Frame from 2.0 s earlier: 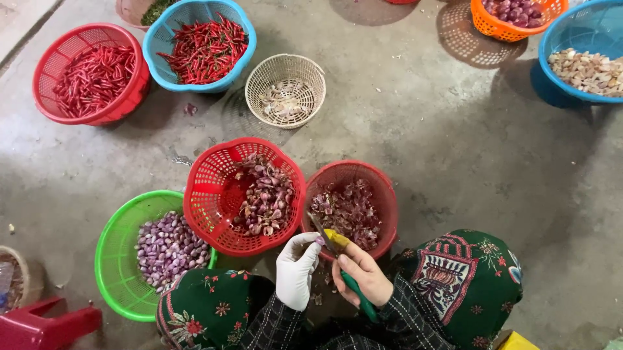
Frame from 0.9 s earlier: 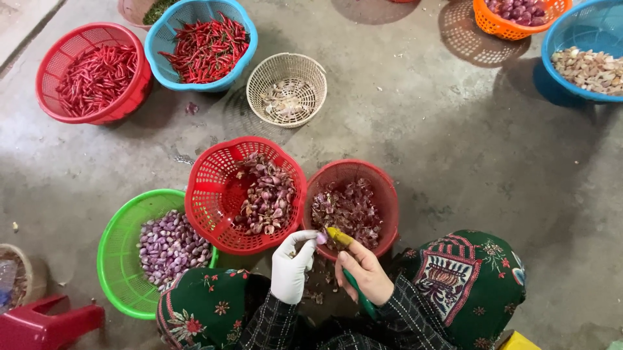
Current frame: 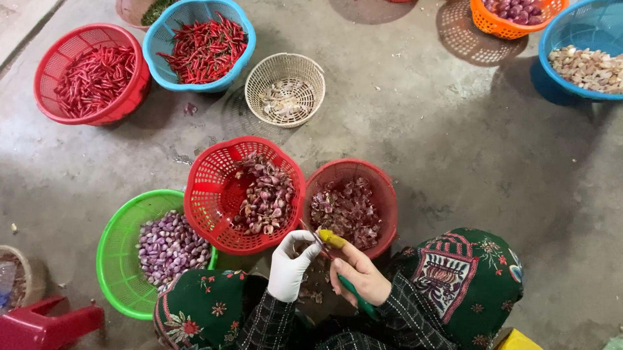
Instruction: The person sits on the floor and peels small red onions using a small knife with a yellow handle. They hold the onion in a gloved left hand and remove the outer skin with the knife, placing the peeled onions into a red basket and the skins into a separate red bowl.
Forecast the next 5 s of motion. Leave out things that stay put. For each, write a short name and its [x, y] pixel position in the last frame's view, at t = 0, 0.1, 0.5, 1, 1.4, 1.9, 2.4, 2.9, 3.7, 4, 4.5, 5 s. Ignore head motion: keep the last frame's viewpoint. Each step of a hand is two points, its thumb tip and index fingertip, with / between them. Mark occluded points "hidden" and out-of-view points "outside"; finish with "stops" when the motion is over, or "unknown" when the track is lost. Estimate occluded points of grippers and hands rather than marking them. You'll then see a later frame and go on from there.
small red onion: hidden hidden hidden hidden hidden hidden [273, 240] [314, 237] [320, 242] [315, 240] [323, 251] [319, 244]
left hand: [317, 250]/[314, 241] [315, 251]/[312, 241] [313, 251]/[313, 242] [313, 246]/[315, 235] [314, 245]/[315, 234] [308, 245]/[308, 228] [275, 243]/[274, 231] [312, 246]/[310, 233] [321, 251]/[318, 244] [314, 248]/[311, 238] [324, 260]/[322, 251] [315, 250]/[313, 242]

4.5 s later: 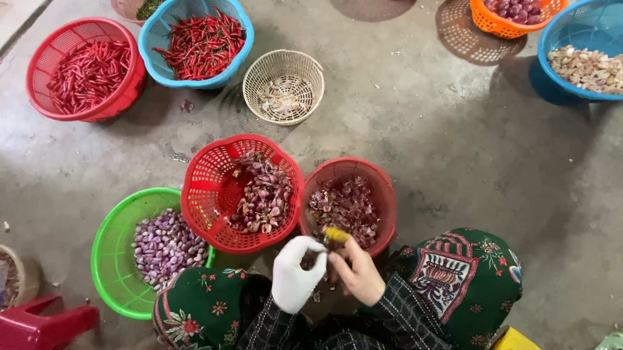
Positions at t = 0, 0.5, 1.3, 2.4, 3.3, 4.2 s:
small knife with green handle: [336, 262] [338, 268] [331, 268] [331, 279] [338, 269] [355, 263]
small red onion: [322, 249] [318, 241] [306, 255] [311, 260] [314, 246] hidden
left hand: [324, 257]/[321, 248] [314, 247]/[312, 239] [307, 261]/[303, 252] [310, 269]/[306, 259] [306, 252]/[312, 236] [299, 271]/[279, 236]
right hand: [332, 258]/[330, 231] [338, 259]/[325, 235] [333, 265]/[318, 241] [335, 274]/[318, 252] [337, 259]/[323, 239] [352, 246]/[347, 221]

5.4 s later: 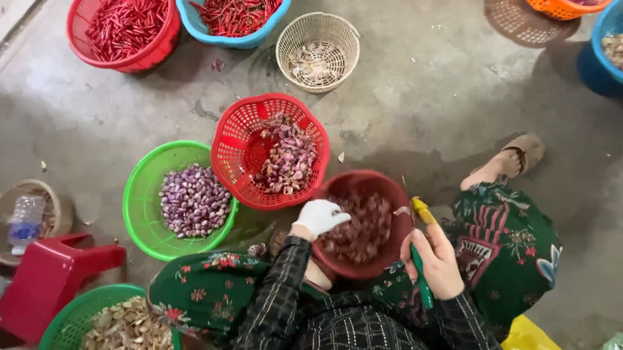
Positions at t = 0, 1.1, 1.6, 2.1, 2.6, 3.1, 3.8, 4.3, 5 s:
small knife with green handle: [416, 243] [375, 258] [368, 252] [371, 256] [372, 248] [374, 245] [375, 253] stops
small red onion: hidden [350, 214] [358, 233] [356, 222] [359, 221] [358, 226] [357, 219] [359, 225] [363, 233]
left hand: [347, 217]/[338, 215] [350, 225]/[351, 209] [356, 242]/[358, 230] [353, 228]/[358, 214] [356, 229]/[358, 215] [355, 235]/[355, 220] [352, 227]/[356, 211] [352, 228]/[360, 216] [353, 231]/[364, 223]
right hand: [418, 234]/[414, 207] [374, 254]/[373, 224] [368, 253]/[365, 231] [372, 252]/[369, 220] [375, 251]/[371, 220] [376, 247]/[373, 222] [375, 248]/[366, 227] [380, 244]/[370, 222] [377, 244]/[372, 219]

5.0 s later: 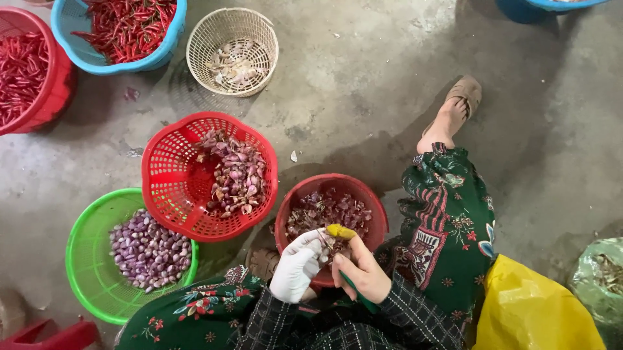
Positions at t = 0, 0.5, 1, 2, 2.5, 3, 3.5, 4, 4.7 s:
small red onion: [325, 243] [321, 236] [319, 233] [316, 236] [315, 235] [316, 235] [320, 239] stops
left hand: [315, 245]/[325, 232] [316, 244]/[316, 229] [315, 243]/[312, 227] [310, 243]/[314, 230] [314, 247]/[313, 228] [313, 245]/[312, 227] [318, 250]/[314, 234] stops

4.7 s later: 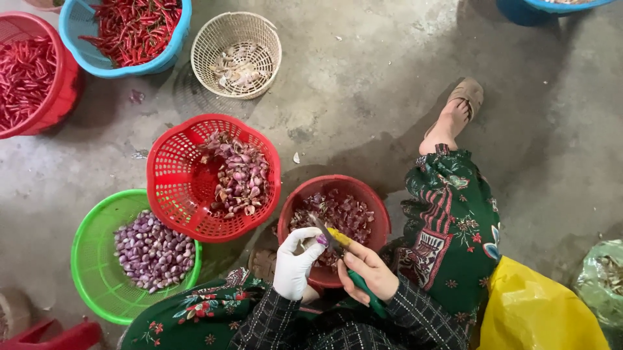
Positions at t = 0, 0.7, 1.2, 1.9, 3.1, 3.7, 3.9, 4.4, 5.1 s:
small knife with green handle: [347, 263] [347, 265] [344, 265] [345, 267] [343, 266] [348, 265] [344, 265] [356, 263] [356, 251]
left hand: [320, 247]/[317, 233] [318, 246]/[318, 233] [316, 250]/[319, 231] [317, 244]/[313, 225] [317, 244]/[313, 234] [314, 245]/[317, 227] [317, 247]/[316, 228] [210, 242]/[205, 227] [256, 182]/[255, 179]
right hand: [347, 256]/[329, 234] [343, 253]/[330, 233] [341, 254]/[329, 233] [341, 254]/[326, 237] [341, 258]/[329, 230] [345, 254]/[334, 224] [341, 255]/[326, 238] [351, 249]/[340, 225] [354, 245]/[342, 223]

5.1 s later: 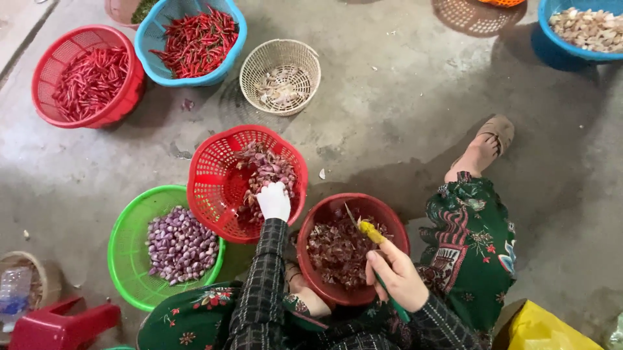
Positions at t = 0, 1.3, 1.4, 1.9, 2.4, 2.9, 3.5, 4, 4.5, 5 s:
small knife with green handle: [374, 262] [346, 270] [347, 270] [346, 268] [344, 266] [405, 262] [394, 257] [366, 264] [360, 266] [370, 273]
small red onion: hidden [320, 247] [320, 248] [324, 250] [323, 241] [334, 229] [343, 218] [346, 241] [344, 251] [341, 238]
left hand: [284, 190]/[283, 187] [325, 258]/[320, 244] [326, 258]/[320, 246] [327, 260]/[320, 248] [324, 252]/[325, 239] [327, 229]/[331, 223] [341, 222]/[341, 220] [347, 251]/[343, 240] [347, 262]/[342, 251] [338, 247]/[336, 232]
right hand: [373, 256]/[363, 234] [347, 276]/[335, 249] [348, 276]/[335, 248] [348, 274]/[336, 249] [346, 270]/[336, 250] [405, 253]/[398, 224] [396, 250]/[388, 226] [367, 266]/[358, 235] [363, 268]/[352, 249] [369, 261]/[358, 240]

